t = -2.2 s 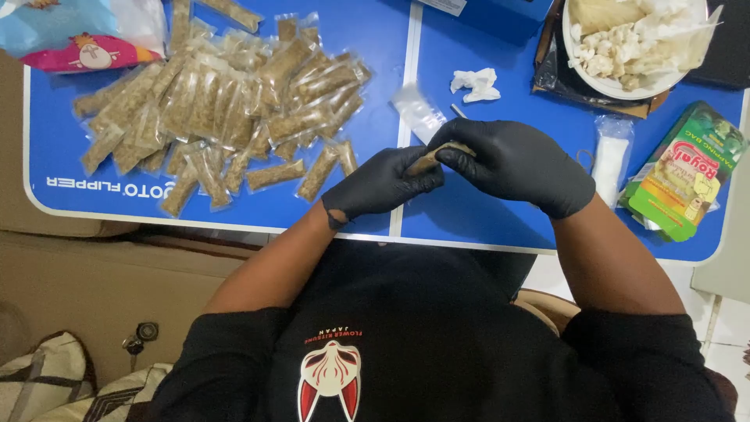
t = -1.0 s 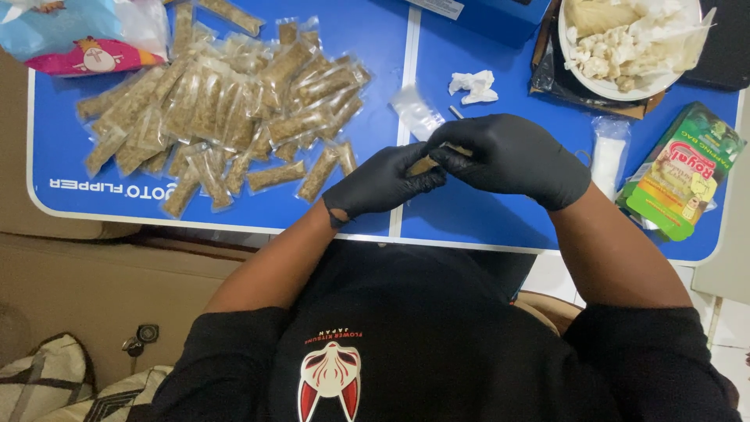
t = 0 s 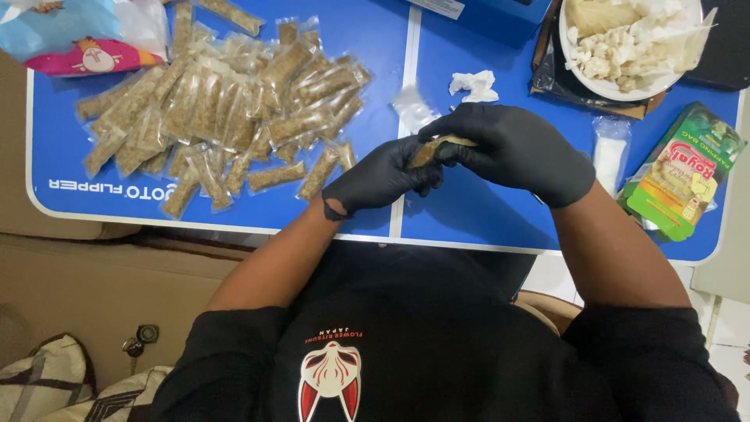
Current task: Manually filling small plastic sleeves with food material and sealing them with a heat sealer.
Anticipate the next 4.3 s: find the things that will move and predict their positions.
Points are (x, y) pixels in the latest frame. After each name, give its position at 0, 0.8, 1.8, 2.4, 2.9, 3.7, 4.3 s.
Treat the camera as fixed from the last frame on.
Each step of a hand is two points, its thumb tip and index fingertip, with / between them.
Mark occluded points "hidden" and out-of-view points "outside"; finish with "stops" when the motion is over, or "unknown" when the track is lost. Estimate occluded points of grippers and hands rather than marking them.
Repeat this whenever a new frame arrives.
small filled plastic sleeve: (422, 156) (420, 151) (428, 150) hidden hidden (431, 132) (434, 143)
twisted piping bag: (455, 141) (452, 142) (457, 141) (564, 96) (563, 110) (567, 115) (567, 115)
left hand: (439, 172)/(448, 153) (438, 158)/(452, 129) (445, 147)/(450, 144) (435, 141)/(446, 137) (426, 116)/(442, 111) (454, 110)/(461, 98) (446, 124)/(456, 106)
right hand: (433, 148)/(425, 129) (429, 144)/(424, 132) (438, 136)/(433, 132) (593, 78)/(602, 66) (605, 89)/(625, 70) (412, 160)/(416, 160) (420, 153)/(419, 161)

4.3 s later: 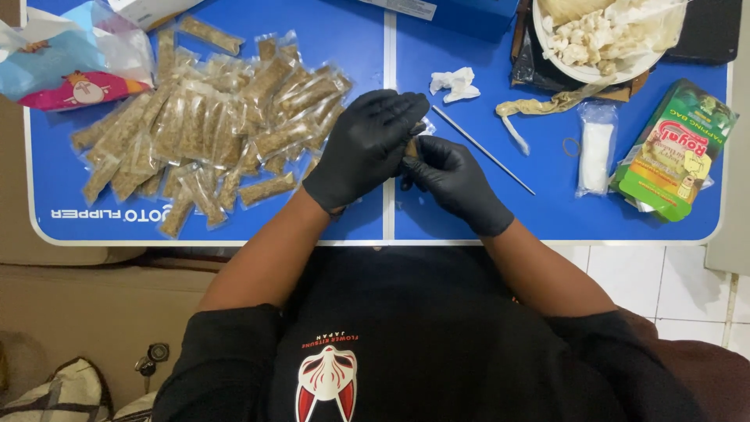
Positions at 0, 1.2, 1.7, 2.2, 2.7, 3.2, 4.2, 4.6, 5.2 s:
small filled plastic sleeve: (411, 144) (383, 123) (368, 134) (386, 148) (385, 144) (387, 146) (394, 151) (395, 145) (400, 139)
crumpled white tissue: (455, 83) (455, 83) (450, 84) (393, 92) (378, 124) (395, 122) (398, 136) (407, 129) (418, 116)
left hand: (421, 125)/(429, 107) (416, 114)/(408, 80) (405, 150)/(391, 80) (415, 166)/(398, 99) (422, 163)/(410, 139) (428, 163)/(412, 120) (415, 157)/(411, 96) (420, 158)/(413, 100) (424, 158)/(412, 101)
right hand: (399, 155)/(399, 163) (390, 182)/(391, 161) (456, 92)/(448, 85) (402, 93)/(406, 99) (391, 121)/(385, 126) (413, 119)/(397, 112) (399, 128)/(398, 125) (408, 126)/(397, 119) (421, 113)/(412, 101)

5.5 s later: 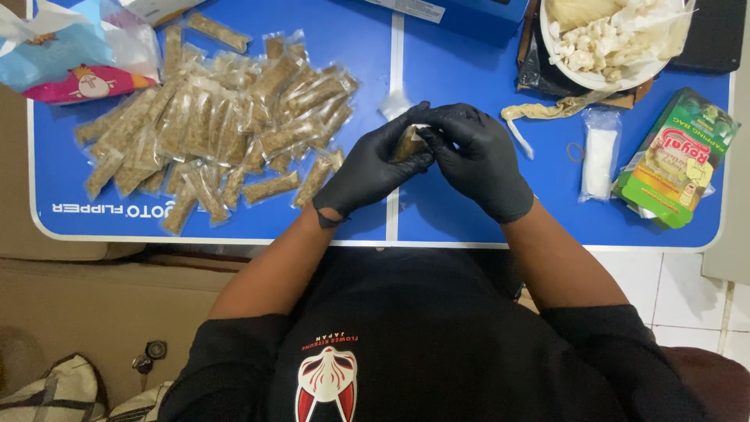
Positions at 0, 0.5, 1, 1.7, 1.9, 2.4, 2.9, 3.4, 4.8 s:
crumpled white tissue: (420, 129) (424, 128) (414, 140) (404, 142) (402, 138) (417, 144) (431, 131) (440, 126) (426, 135)
left hand: (434, 155)/(430, 100) (426, 150)/(422, 97) (421, 149)/(420, 128) (413, 144)/(399, 155) (415, 137)/(408, 150) (437, 153)/(412, 164) (438, 150)/(439, 116) (418, 122)/(422, 119) (439, 163)/(437, 158)
right hand: (420, 123)/(416, 114) (422, 121)/(431, 116) (421, 126)/(424, 126) (402, 154)/(402, 137) (403, 150)/(404, 133) (412, 145)/(408, 127) (437, 130)/(437, 124) (435, 126)/(435, 120) (427, 127)/(421, 124)

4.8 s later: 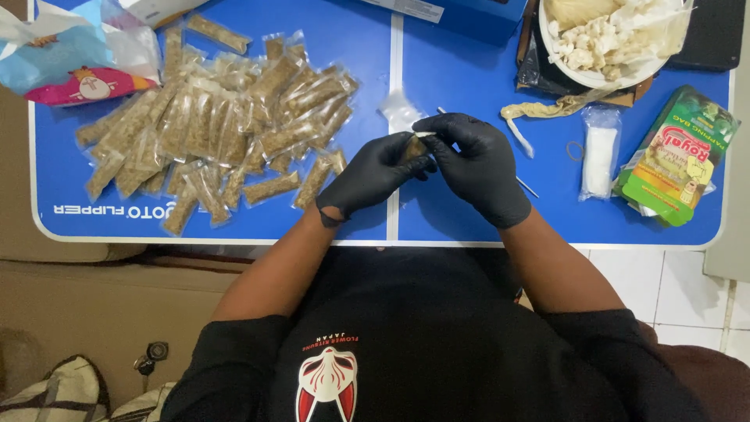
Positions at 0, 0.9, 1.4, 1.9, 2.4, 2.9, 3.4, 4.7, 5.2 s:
small filled plastic sleeve: (414, 149) (412, 148) (420, 144) (426, 144) (424, 157) (429, 146) stops
crumpled white tissue: (424, 134) (421, 126) (452, 111) (464, 66) stops
left hand: (438, 161)/(436, 157) (424, 166)/(429, 140) (428, 160)/(437, 154) (432, 161)/(442, 156) (428, 166)/(438, 165) (431, 162)/(442, 155) (431, 158)/(441, 152) (437, 156)/(446, 155) (436, 153)/(443, 156)
right hand: (426, 127)/(420, 123) (425, 130)/(418, 115) (455, 93)/(450, 89) (454, 118)/(440, 110) (428, 138)/(420, 122) (426, 133)/(423, 108) (441, 129)/(439, 96) (438, 116)/(432, 111) (436, 120)/(430, 108)

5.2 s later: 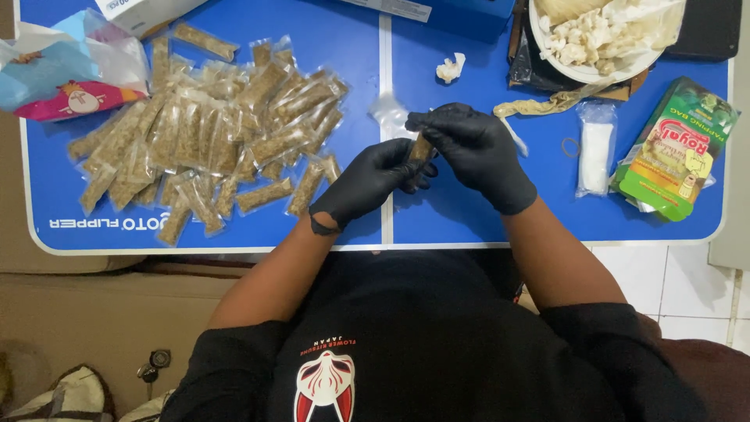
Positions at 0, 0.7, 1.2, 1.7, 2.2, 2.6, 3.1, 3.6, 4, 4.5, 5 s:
small filled plastic sleeve: (421, 148) (405, 132) (430, 105) (403, 135) (412, 156) (413, 156) (417, 149) (422, 141) (416, 142) (424, 117) (422, 26)
left hand: (425, 158)/(433, 160) (413, 142)/(413, 117) (412, 156)/(414, 108) (429, 159)/(428, 152) (424, 171)/(427, 161) (427, 171)/(429, 158) (431, 167)/(431, 155) (430, 157)/(436, 148) (412, 139)/(430, 141) (428, 139)/(433, 127) (420, 40)/(429, 43)
right hand: (423, 125)/(417, 112) (435, 118)/(435, 124) (420, 126)/(420, 116) (424, 127)/(421, 122) (420, 124)/(414, 145) (421, 119)/(415, 137) (441, 108)/(418, 142) (443, 104)/(427, 128) (433, 105)/(427, 115) (438, 91)/(429, 106) outside

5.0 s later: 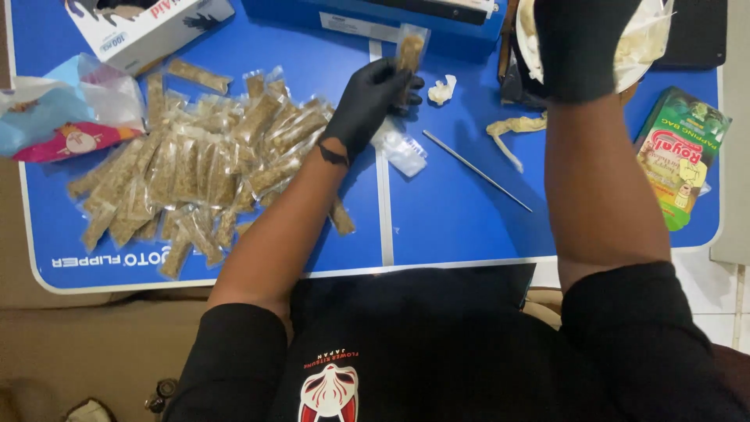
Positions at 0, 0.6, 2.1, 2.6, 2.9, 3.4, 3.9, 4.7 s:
small filled plastic sleeve: (409, 56) (412, 26) (410, 34) (413, 34) (411, 34) (410, 36) (412, 33) (413, 29)
left hand: (408, 70)/(417, 71) (411, 23)/(423, 37) (382, 27)/(412, 41) (385, 28)/(412, 42) (390, 31)/(413, 45) (387, 27)/(412, 42) (414, 53)/(418, 53) (416, 53)/(418, 53)

